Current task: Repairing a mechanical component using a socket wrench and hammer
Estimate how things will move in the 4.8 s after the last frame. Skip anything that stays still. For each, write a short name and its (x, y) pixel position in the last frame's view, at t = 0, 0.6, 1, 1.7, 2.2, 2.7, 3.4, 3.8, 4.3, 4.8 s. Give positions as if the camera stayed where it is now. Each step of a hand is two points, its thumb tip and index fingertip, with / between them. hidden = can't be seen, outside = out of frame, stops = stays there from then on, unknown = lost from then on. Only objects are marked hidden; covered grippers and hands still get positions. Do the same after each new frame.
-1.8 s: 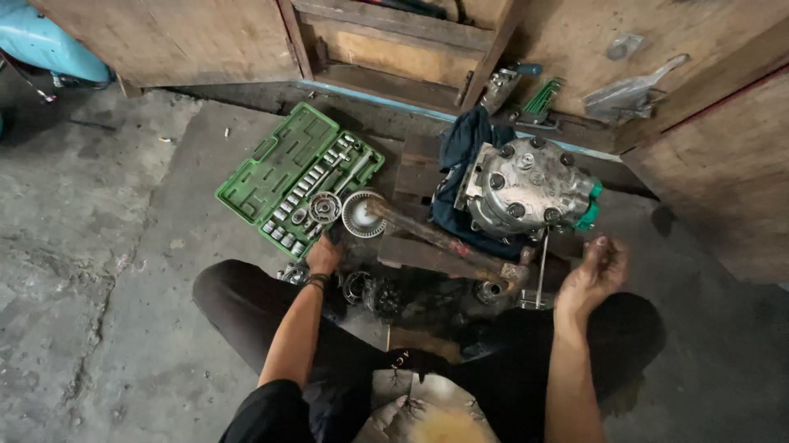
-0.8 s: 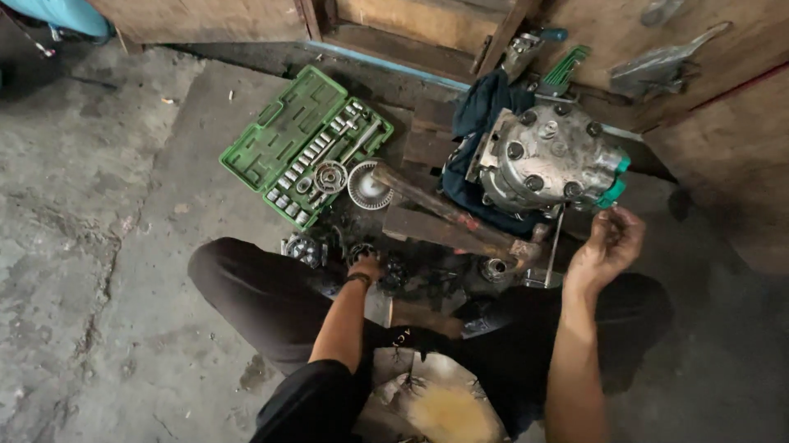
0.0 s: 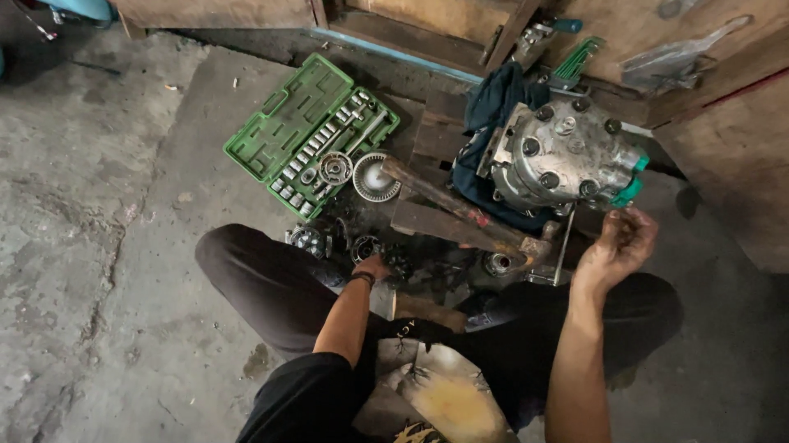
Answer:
left hand: (394, 271)/(386, 261) (391, 265)/(387, 261) (381, 262)/(371, 261) (379, 261)/(375, 264) (380, 262)/(378, 261) (377, 258)/(375, 261) (369, 244)/(365, 251) (369, 225)/(362, 232) (349, 212)/(344, 210) (318, 199)/(312, 196)
right hand: (615, 217)/(624, 214) (611, 217)/(623, 212) (610, 210)/(626, 210) (607, 208)/(621, 210) (604, 214)/(618, 215) (610, 215)/(622, 216) (664, 233)/(642, 235) (639, 256)/(652, 257) (610, 249)/(625, 245) (593, 217)/(601, 212)

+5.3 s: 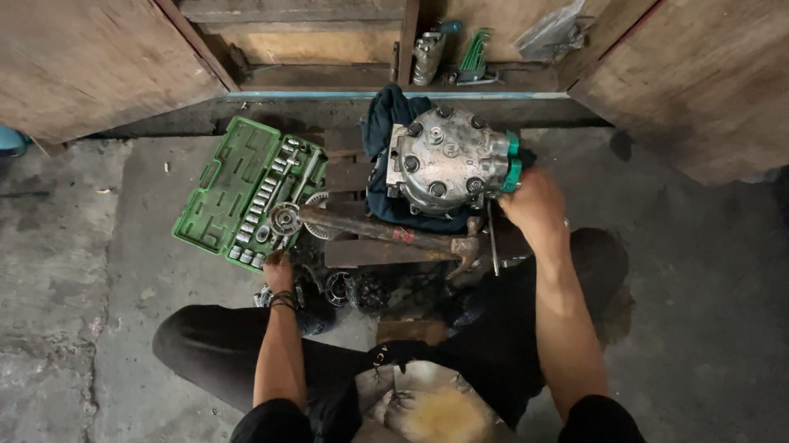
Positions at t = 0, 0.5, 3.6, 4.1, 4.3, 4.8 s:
chrome sliding T-handle wrench: hidden hidden (293, 124) (324, 170) (345, 205) (392, 225)
chrome socket: hidden hidden (647, 265) (595, 231) (581, 222) (483, 219)
left hand: (287, 250)/(286, 251) (294, 247)/(288, 246) (272, 154)/(270, 176) (289, 225)/(296, 227) (312, 267)/(314, 259) (357, 292)/(359, 280)
right hand: (507, 198)/(512, 195) (517, 177)/(524, 182) (642, 285)/(639, 292) (602, 246)/(601, 237) (588, 242)/(597, 212) (486, 236)/(483, 205)

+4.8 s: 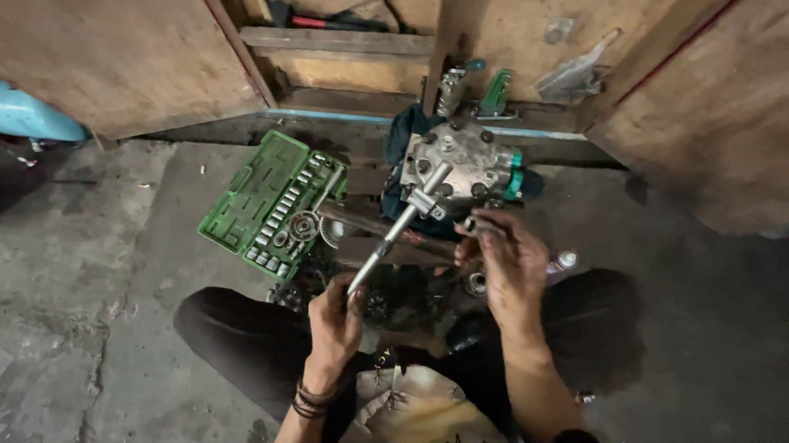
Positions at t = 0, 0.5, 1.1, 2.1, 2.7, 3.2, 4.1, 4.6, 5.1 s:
chrome sliding T-handle wrench: (396, 233) (403, 238) (414, 237) (460, 292) (455, 278) (404, 266) (412, 259) (402, 255) (399, 243)
chrome socket: (482, 226) (457, 227) (462, 232) (488, 256) (486, 233) (440, 244) (447, 267) (437, 268) (429, 270)
left hand: (359, 295)/(361, 284) (365, 299)/(366, 279) (367, 297)/(375, 269) (385, 314)/(402, 289) (412, 311)/(423, 282) (404, 285)/(401, 253) (404, 276)/(423, 247) (392, 268)/(414, 248) (384, 241)/(419, 236)
right hand: (485, 243)/(483, 214) (473, 233)/(452, 207) (475, 241)/(457, 208) (503, 246)/(475, 255) (511, 232)/(477, 224) (449, 257)/(432, 232) (445, 272)/(442, 261) (427, 272)/(422, 258) (403, 275)/(409, 241)

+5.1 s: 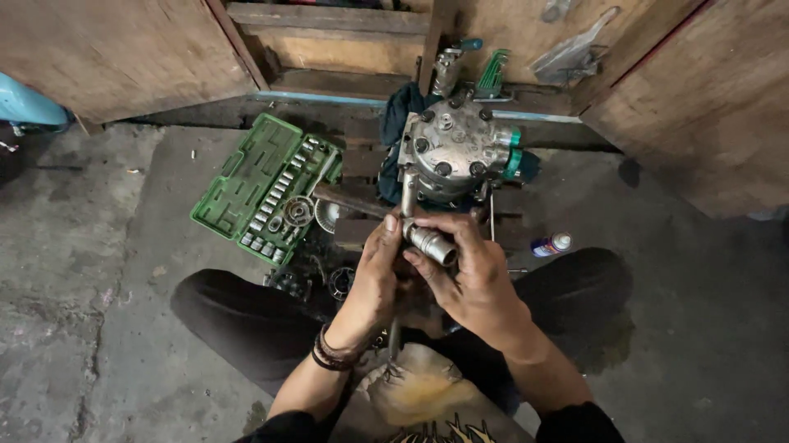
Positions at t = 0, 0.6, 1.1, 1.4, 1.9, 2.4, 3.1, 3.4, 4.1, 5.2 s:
chrome sliding T-handle wrench: (407, 224) (413, 231) (426, 248) (310, 257) (384, 262) (391, 269) (382, 257) (378, 254) (370, 251) (369, 254)
chrome socket: (436, 249) (452, 239) (468, 252) (529, 240) (506, 252) (489, 262) (477, 245) (477, 240) (457, 247) (470, 266)
left hand: (393, 220)/(427, 218) (403, 247)/(422, 221) (431, 263)/(425, 233) (320, 273)/(324, 232) (386, 278)/(388, 245) (392, 285)/(396, 249) (379, 276)/(394, 245) (376, 274)/(390, 239) (370, 270)/(384, 240) (368, 275)/(384, 244)
right hand: (411, 253)/(418, 219) (453, 240)/(446, 230) (465, 266)/(468, 244) (557, 233)/(536, 212) (523, 229)/(493, 238) (505, 236)/(480, 243) (494, 250)/(478, 224) (491, 247)/(476, 218) (456, 267)/(481, 240) (467, 280)/(496, 255)

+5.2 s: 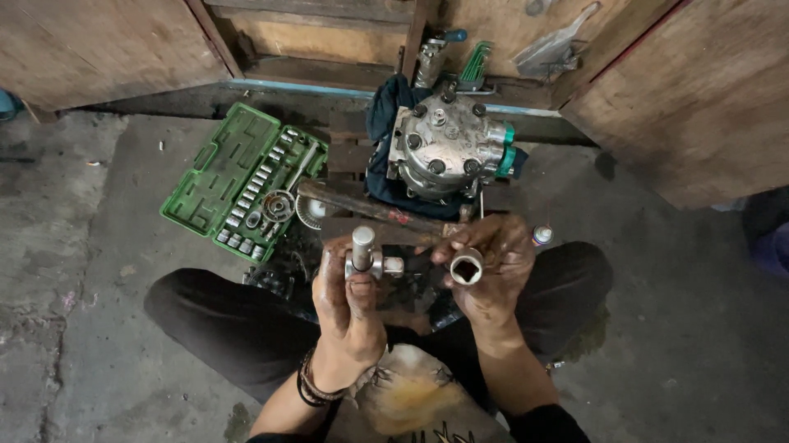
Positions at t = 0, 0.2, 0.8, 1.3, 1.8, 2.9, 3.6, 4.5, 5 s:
chrome sliding T-handle wrench: (361, 256) (363, 257) (373, 265) (371, 265) (392, 266) (421, 258) (407, 243) (396, 252) (389, 254)
chrome socket: (466, 267) (462, 274) (453, 279) (444, 277) (446, 271) (450, 267) (435, 259) (424, 270) (418, 271)
left hand: (361, 279)/(376, 244) (362, 280)/(377, 245) (369, 286)/(385, 252) (371, 284)/(384, 251) (394, 284)/(398, 250) (422, 276)/(421, 242) (406, 269)/(397, 238) (395, 275)/(393, 246) (381, 278)/(398, 250)
right hand: (464, 282)/(492, 254) (460, 281)/(496, 266) (448, 278)/(488, 274) (449, 269)/(488, 265) (443, 291)/(440, 254) (445, 283)/(458, 242) (426, 273)/(424, 246) (413, 279)/(411, 257) (408, 282)/(405, 244)

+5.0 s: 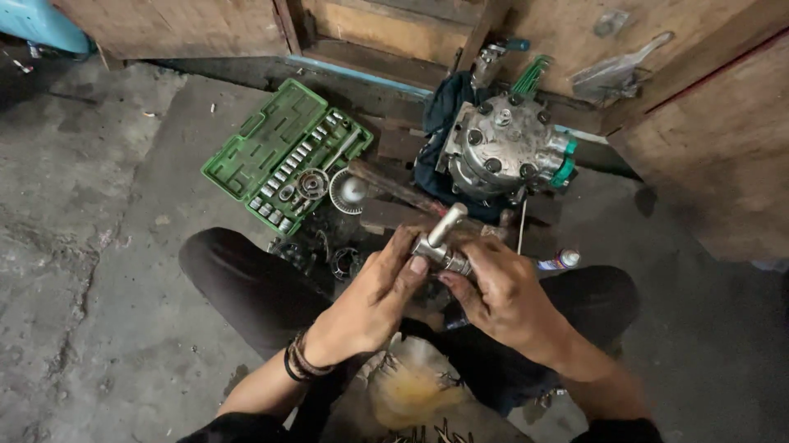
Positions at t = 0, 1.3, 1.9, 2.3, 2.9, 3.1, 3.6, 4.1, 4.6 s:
chrome sliding T-handle wrench: (434, 241) (434, 230) (349, 314) (336, 313) (281, 288) (274, 293) (268, 297) (280, 304) (292, 295)
chrome socket: (457, 263) (461, 248) (466, 299) (450, 310) hidden hidden hidden hidden hidden
left hand: (424, 262)/(441, 240) (423, 240)/(430, 272) (440, 286)/(431, 268) (420, 294)/(417, 280) (358, 280)/(361, 276) (355, 277)/(354, 273) (344, 264)/(347, 264) (354, 263)/(358, 264) (367, 258)/(371, 255)
right hand: (444, 273)/(450, 235) (442, 256)/(459, 233) (459, 312)/(448, 290) (437, 321)/(429, 313) (385, 315)/(384, 298) (378, 301)/(374, 310) (361, 284)/(361, 290) (382, 288)/(381, 299) (371, 281)/(372, 290)

